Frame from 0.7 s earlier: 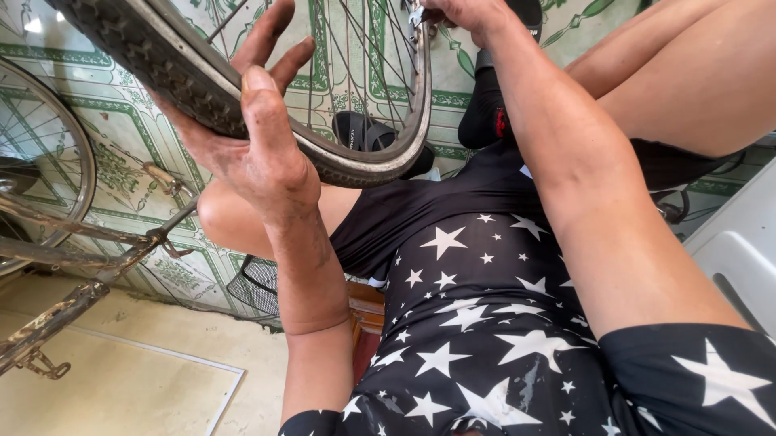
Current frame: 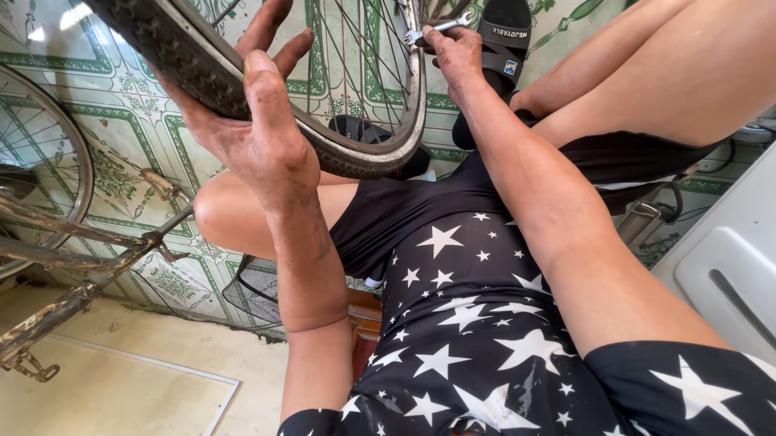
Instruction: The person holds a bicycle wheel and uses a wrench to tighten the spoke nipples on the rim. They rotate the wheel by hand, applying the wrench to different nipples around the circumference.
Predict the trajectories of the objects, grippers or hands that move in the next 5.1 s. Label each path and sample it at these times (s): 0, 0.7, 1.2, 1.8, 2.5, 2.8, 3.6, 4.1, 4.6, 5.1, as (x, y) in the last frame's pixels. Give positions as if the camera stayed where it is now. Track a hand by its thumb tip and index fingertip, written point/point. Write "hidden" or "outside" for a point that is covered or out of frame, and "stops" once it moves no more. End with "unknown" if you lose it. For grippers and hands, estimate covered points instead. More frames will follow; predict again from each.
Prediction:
bicycle wheel with black tire: (297, 67) (296, 59) (289, 72) (281, 91) (281, 81) stops
small silver wrench: (439, 28) (427, 15) (427, 11) (417, 32) stops
left hand: (252, 68)/(153, 34) (254, 69)/(151, 33) (250, 72)/(150, 30) (234, 84)/(140, 45) (231, 86)/(138, 44) (231, 86)/(143, 43) (233, 80)/(142, 41) stops
right hand: (427, 30)/(426, 32) (419, 18)/(417, 17) (430, 24)/(420, 17) (411, 51)/(406, 34) (414, 49)/(404, 34) (412, 48)/(406, 34) (411, 45)/(407, 33) (410, 46)/(405, 28) (416, 47)/(407, 35) (411, 48)/(404, 28)

